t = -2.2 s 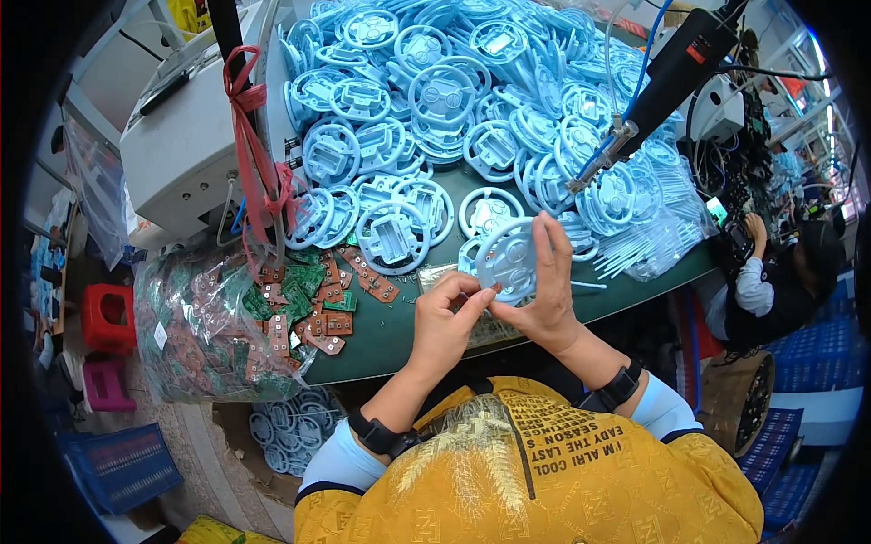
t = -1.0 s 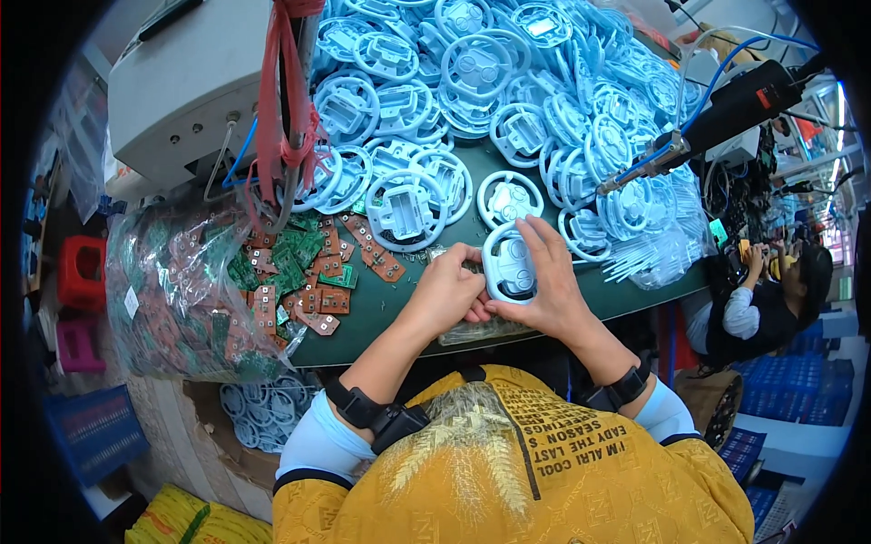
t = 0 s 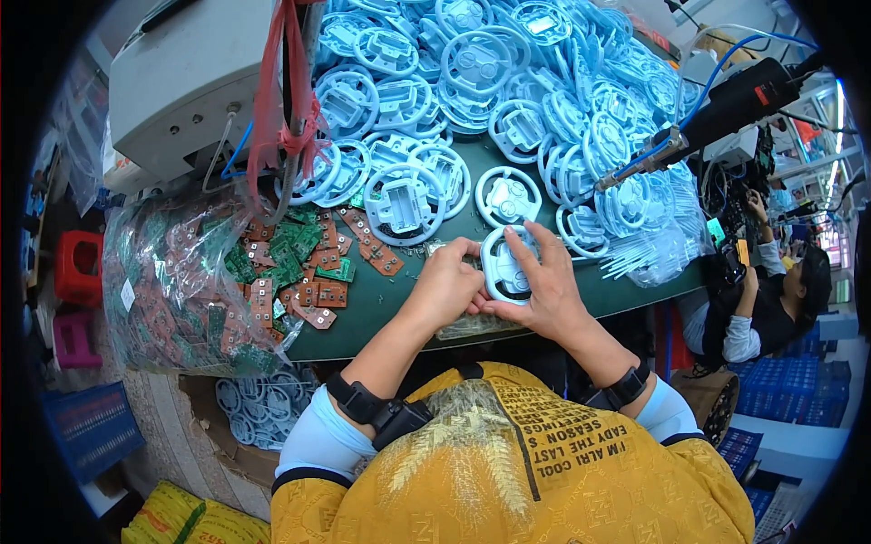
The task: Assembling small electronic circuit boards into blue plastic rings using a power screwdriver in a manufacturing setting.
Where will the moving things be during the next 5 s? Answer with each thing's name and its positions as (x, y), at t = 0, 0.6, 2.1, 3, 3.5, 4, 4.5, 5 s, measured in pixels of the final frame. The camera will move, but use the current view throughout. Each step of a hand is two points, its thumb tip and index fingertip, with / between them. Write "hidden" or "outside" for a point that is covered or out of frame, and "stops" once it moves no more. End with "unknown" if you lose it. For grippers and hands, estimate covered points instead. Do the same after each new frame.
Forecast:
light blue plastic steering wheel assembly: (513, 265) (509, 264) (511, 280) (511, 280) (511, 280) (511, 280) (512, 269) (497, 277)
black power screwdriver: (728, 109) (728, 109) (728, 109) (728, 109) (728, 109) (728, 109) (748, 108) (776, 133)
right hand: (491, 304)/(512, 231) (488, 305)/(504, 231) (833, 318)/(842, 257) unknown

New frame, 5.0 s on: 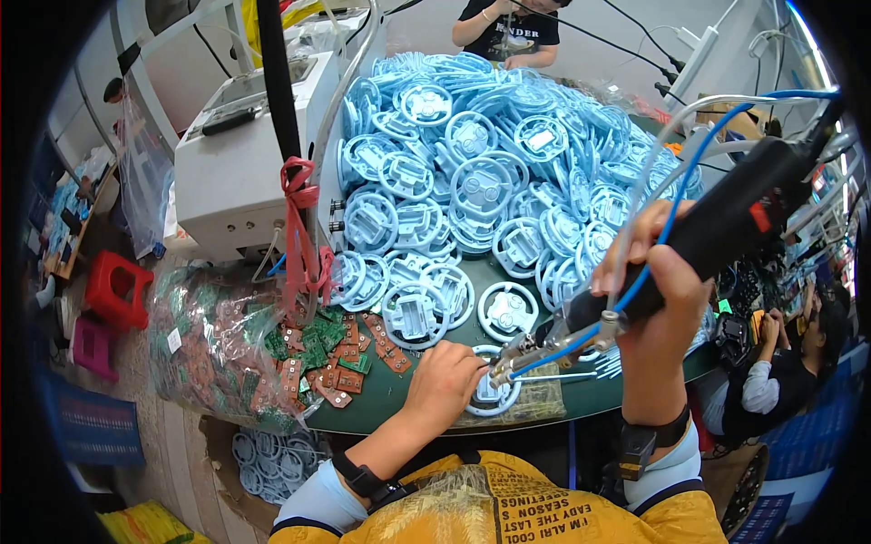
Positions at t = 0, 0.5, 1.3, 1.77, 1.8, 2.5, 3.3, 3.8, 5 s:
black power screwdriver: (708, 234) (700, 224) (664, 228) (698, 232) (699, 232) (681, 242) (591, 235) (724, 280) (678, 308)
left hand: (483, 376)/(478, 353) (488, 412)/(475, 349) (490, 411)/(456, 338) (487, 411)/(488, 348) (487, 410)/(490, 350) (484, 417)/(475, 344) (486, 424)/(468, 356) (491, 420)/(486, 362) (485, 416)/(473, 360)
right hand: (662, 248)/(666, 204) (626, 244)/(641, 193) (562, 252)/(582, 214) (628, 252)/(644, 201) (625, 255)/(643, 203) (611, 272)/(630, 221) (478, 303)/(500, 256) (646, 310)/(672, 253) (560, 354)/(595, 290)

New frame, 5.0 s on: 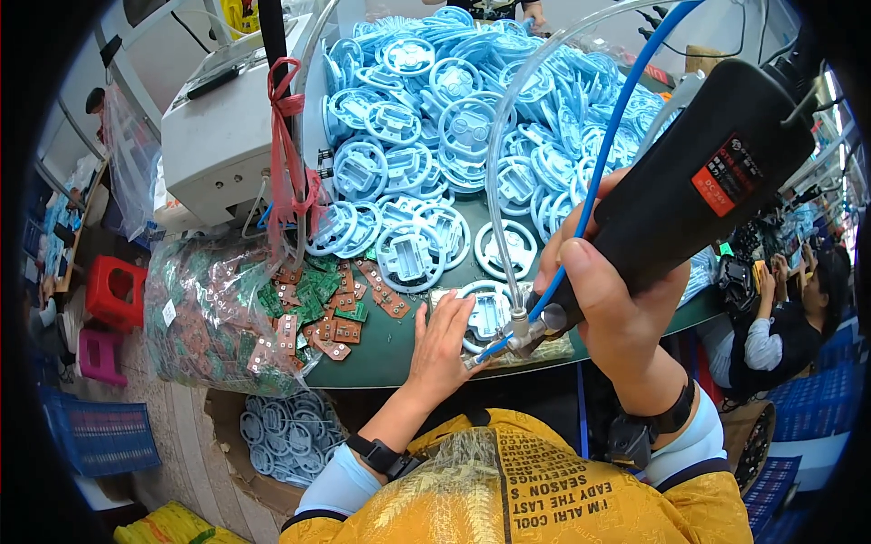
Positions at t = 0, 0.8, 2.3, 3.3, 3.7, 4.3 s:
light blue plastic steering wheel assembly: (486, 316) (492, 310) (482, 325) (458, 333) (476, 332) (488, 324)
black power screwdriver: (680, 190) (735, 161) (715, 146) (685, 118) stops
left hand: (491, 360)/(474, 298) (503, 350)/(493, 286) (505, 360)/(510, 317) (446, 366)/(449, 317) (469, 360)/(459, 314) (466, 304)/(477, 324)
right hand: (563, 250)/(592, 178) (666, 177)/(679, 134) (654, 160)/(677, 138) (465, 346)/(484, 345) (489, 333)/(492, 337) (481, 370)/(506, 336)

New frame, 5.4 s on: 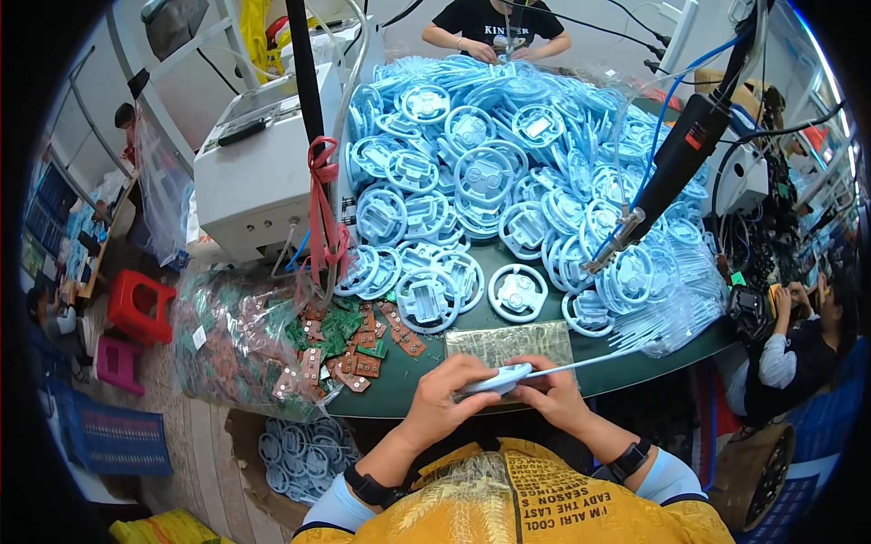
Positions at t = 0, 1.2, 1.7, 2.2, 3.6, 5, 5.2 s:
light blue plastic ring shell: (427, 301) (481, 327) (521, 355) (517, 357) (504, 363) (483, 372) (491, 370)
small brown circuit board: hidden hidden (422, 341) (473, 383) (502, 361) (477, 371) (485, 368)
left hand: (496, 396)/(493, 376) (409, 347)/(415, 338) (417, 341)/(416, 333) (471, 379)/(474, 368) (504, 366)/(506, 357) (488, 412)/(481, 365) (496, 409)/(490, 362)
right hand: (515, 393)/(512, 365) (507, 337)/(494, 313) (541, 385)/(535, 367) (544, 384)/(534, 366) (534, 387)/(525, 368) (638, 350)/(639, 349) (636, 346)/(636, 345)

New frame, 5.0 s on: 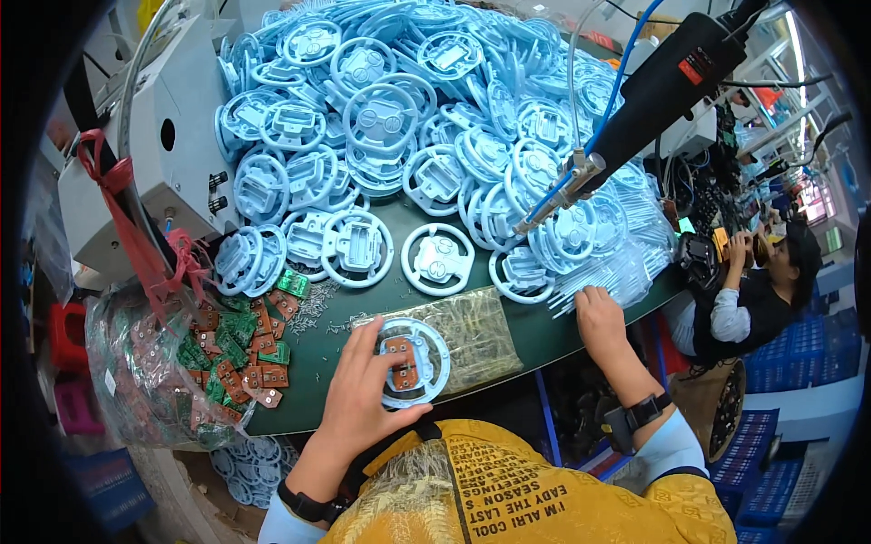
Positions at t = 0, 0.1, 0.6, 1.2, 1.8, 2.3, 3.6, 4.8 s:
black power screwdriver: (660, 92) (660, 92) (660, 92) (660, 92) (660, 92) (660, 92) (720, 190) (597, 121)
light blue plastic ring shell: (407, 362) (416, 358) (418, 355) stops
small brown circuit board: (400, 363) (409, 358) (412, 356) (417, 353) stops
thin light blue plastic rod: hidden hidden (513, 347) (499, 343) (495, 336) (494, 331) (490, 342) (490, 342)
left hand: (422, 407)/(403, 357) (431, 401)/(413, 352) (436, 397)/(410, 350) (438, 393)/(419, 347) (436, 394)/(416, 347) (436, 394)/(415, 347) (425, 355)/(415, 343) (424, 355)/(411, 345)
right hand: (582, 307)/(583, 307) (580, 305)/(580, 303) (484, 348)/(472, 332) (474, 352)/(469, 341) (476, 347)/(474, 337) (470, 346)/(466, 337) (671, 201)/(645, 119) (487, 158)/(495, 87)

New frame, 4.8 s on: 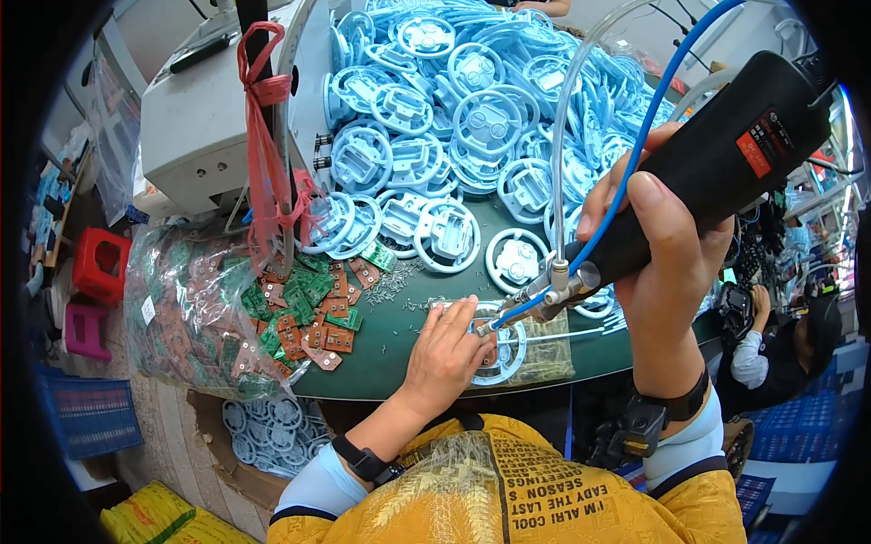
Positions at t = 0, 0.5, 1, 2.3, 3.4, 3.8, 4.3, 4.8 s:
black power screwdriver: (708, 170) (711, 167) (763, 194) (722, 197) (751, 201) (743, 206) stops
left hand: (489, 346)/(479, 334) (488, 349)/(483, 338) (487, 351)/(484, 336) (488, 348)/(486, 335) (504, 358)/(504, 326) (503, 351)/(502, 327) (502, 350)/(501, 325) (507, 350)/(504, 332)
right hand: (637, 177)/(640, 127) (654, 171)/(650, 120) (745, 164)/(722, 110) (638, 198)/(645, 156) (681, 217)/(687, 161) (672, 221)/(680, 162) (668, 224)/(679, 166) (660, 227)/(677, 167)

